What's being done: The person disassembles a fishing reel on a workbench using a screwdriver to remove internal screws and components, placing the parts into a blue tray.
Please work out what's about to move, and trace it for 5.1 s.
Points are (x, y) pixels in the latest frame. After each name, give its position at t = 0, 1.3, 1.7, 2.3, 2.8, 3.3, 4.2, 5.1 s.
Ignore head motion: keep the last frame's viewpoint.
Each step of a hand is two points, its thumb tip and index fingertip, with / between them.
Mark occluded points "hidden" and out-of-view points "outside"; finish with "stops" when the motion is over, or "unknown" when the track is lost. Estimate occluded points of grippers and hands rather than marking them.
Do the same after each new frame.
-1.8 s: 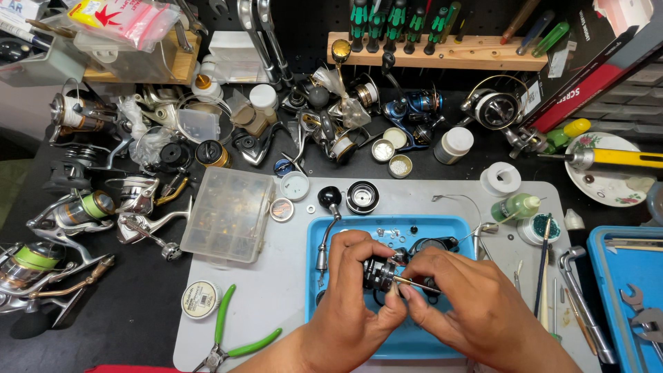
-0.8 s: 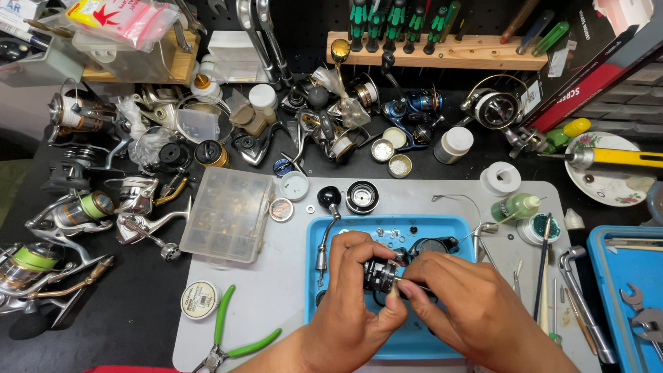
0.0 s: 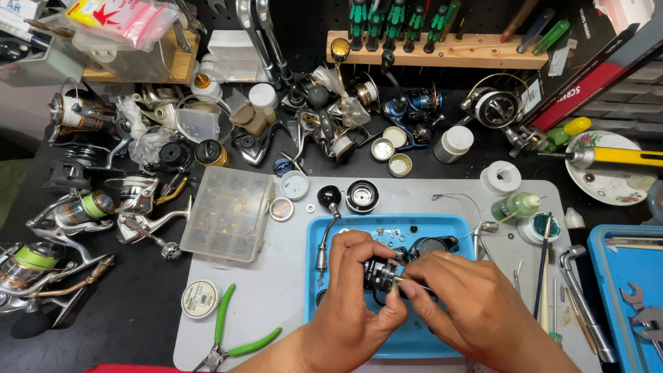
black reel body with shaft: (379, 275) (387, 254) (388, 253) (392, 258) (390, 259) (390, 259) (389, 249) (383, 245)
left hand: (393, 289)/(390, 254) (369, 247)/(384, 224) (361, 235)/(387, 226) (365, 237)/(393, 230) (363, 236)/(394, 232) (363, 235)/(392, 231) (361, 235)/(390, 224) (352, 233)/(381, 225)
right hand: (408, 284)/(408, 281) (447, 245)/(450, 240) (454, 225)/(456, 222) (459, 215)/(462, 215) (458, 216)/(461, 217) (459, 215)/(462, 215) (459, 220)/(471, 216) (429, 236)/(433, 226)

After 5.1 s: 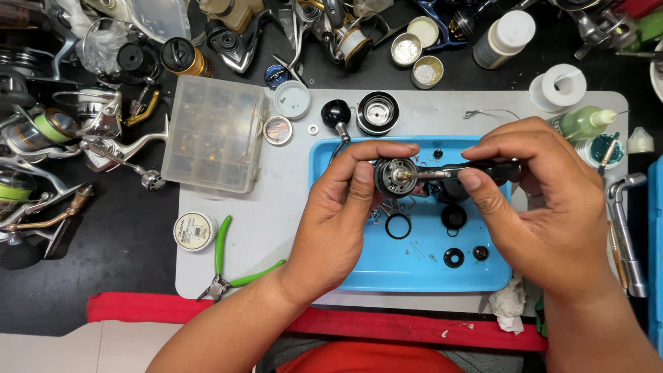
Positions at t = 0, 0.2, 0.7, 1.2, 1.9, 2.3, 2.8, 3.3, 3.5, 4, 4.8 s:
black reel body with shaft: (406, 177) (405, 177) (399, 183) (397, 185) (396, 186) (405, 188) (404, 223) (402, 237) (407, 206) (372, 178) (354, 180)
black reel rotor: (453, 188) (453, 188) (453, 188) (453, 188) (453, 188) (453, 188) (453, 188) (453, 188) (453, 188) (461, 182) (462, 168)
left hand: (367, 163)/(405, 152) (365, 162)/(404, 151) (387, 182)/(411, 150) (388, 187)/(411, 160) (387, 187)/(410, 161) (394, 182)/(415, 158) (413, 197)/(427, 194) (411, 198)/(425, 204) (397, 180)/(415, 174) (338, 151)/(369, 143) (313, 151)/(355, 147)
right hand: (466, 166)/(473, 154) (466, 167)/(468, 153) (461, 183)/(462, 169) (457, 186)/(461, 171) (458, 183)/(461, 168) (474, 171)/(483, 152) (482, 181)/(501, 138) (514, 180)/(516, 176) (553, 157)/(510, 167) (478, 208)/(462, 169) (459, 194)/(466, 150)

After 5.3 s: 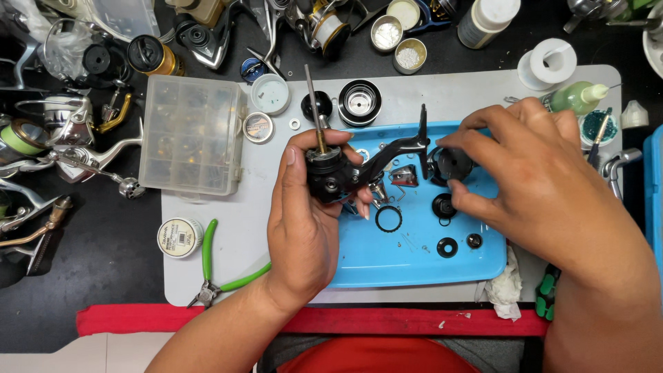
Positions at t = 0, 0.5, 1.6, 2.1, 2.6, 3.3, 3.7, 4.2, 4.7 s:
black reel body with shaft: (338, 176) (387, 191) (394, 215) (392, 220) stops
left hand: (293, 151)/(344, 141) (364, 174)/(395, 153) unknown
right hand: (453, 192)/(448, 146) (431, 173)/(427, 160) (439, 215)/(420, 195) (446, 209)/(424, 186) (462, 318)/(442, 306) outside/(417, 369) (451, 347)/(436, 335) (448, 339)/(436, 331) (445, 338)/(432, 329)

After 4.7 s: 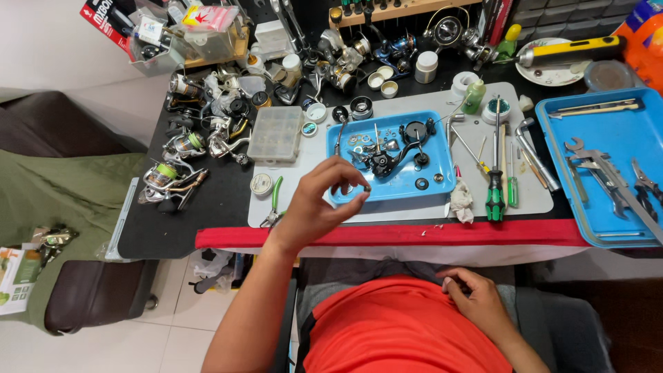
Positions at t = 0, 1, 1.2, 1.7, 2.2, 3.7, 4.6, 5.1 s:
left hand: (366, 193)/(363, 187) (365, 188)/(364, 182) (365, 186)/(362, 182) (364, 177)/(352, 180) (300, 234)/(305, 226) (286, 304)/(279, 304) (286, 295)/(281, 288) (303, 250)/(308, 240)

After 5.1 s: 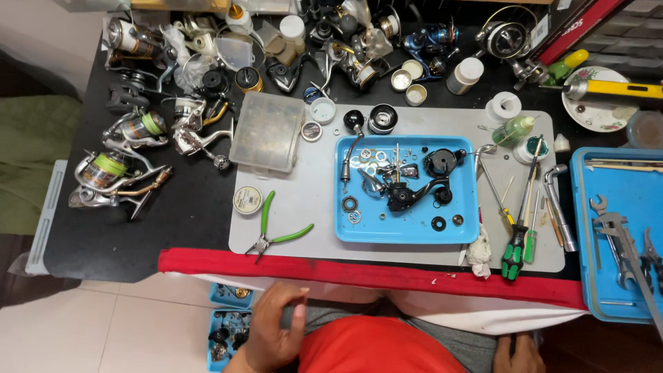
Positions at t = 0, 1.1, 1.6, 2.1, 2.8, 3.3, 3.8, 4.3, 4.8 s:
round black drag knob: (442, 195) (442, 195) (442, 195) (442, 195) (442, 195) (452, 195) (469, 197) (462, 193) (461, 188)
left hand: (299, 307)/(305, 292) (409, 108)/(422, 102) (389, 103)/(400, 107) (379, 98)/(389, 107) (381, 98)/(386, 114) (408, 120)/(407, 134) (467, 192)/(477, 181) (463, 189)/(473, 181) (460, 187)/(466, 174)
right hand: (506, 334)/(513, 327) (484, 235)/(488, 227) (446, 211)/(446, 206) (438, 203)/(445, 200) (446, 201)/(456, 177) (450, 201)/(460, 184) (468, 198)/(482, 181) (460, 191)/(479, 175) (462, 189)/(480, 168)

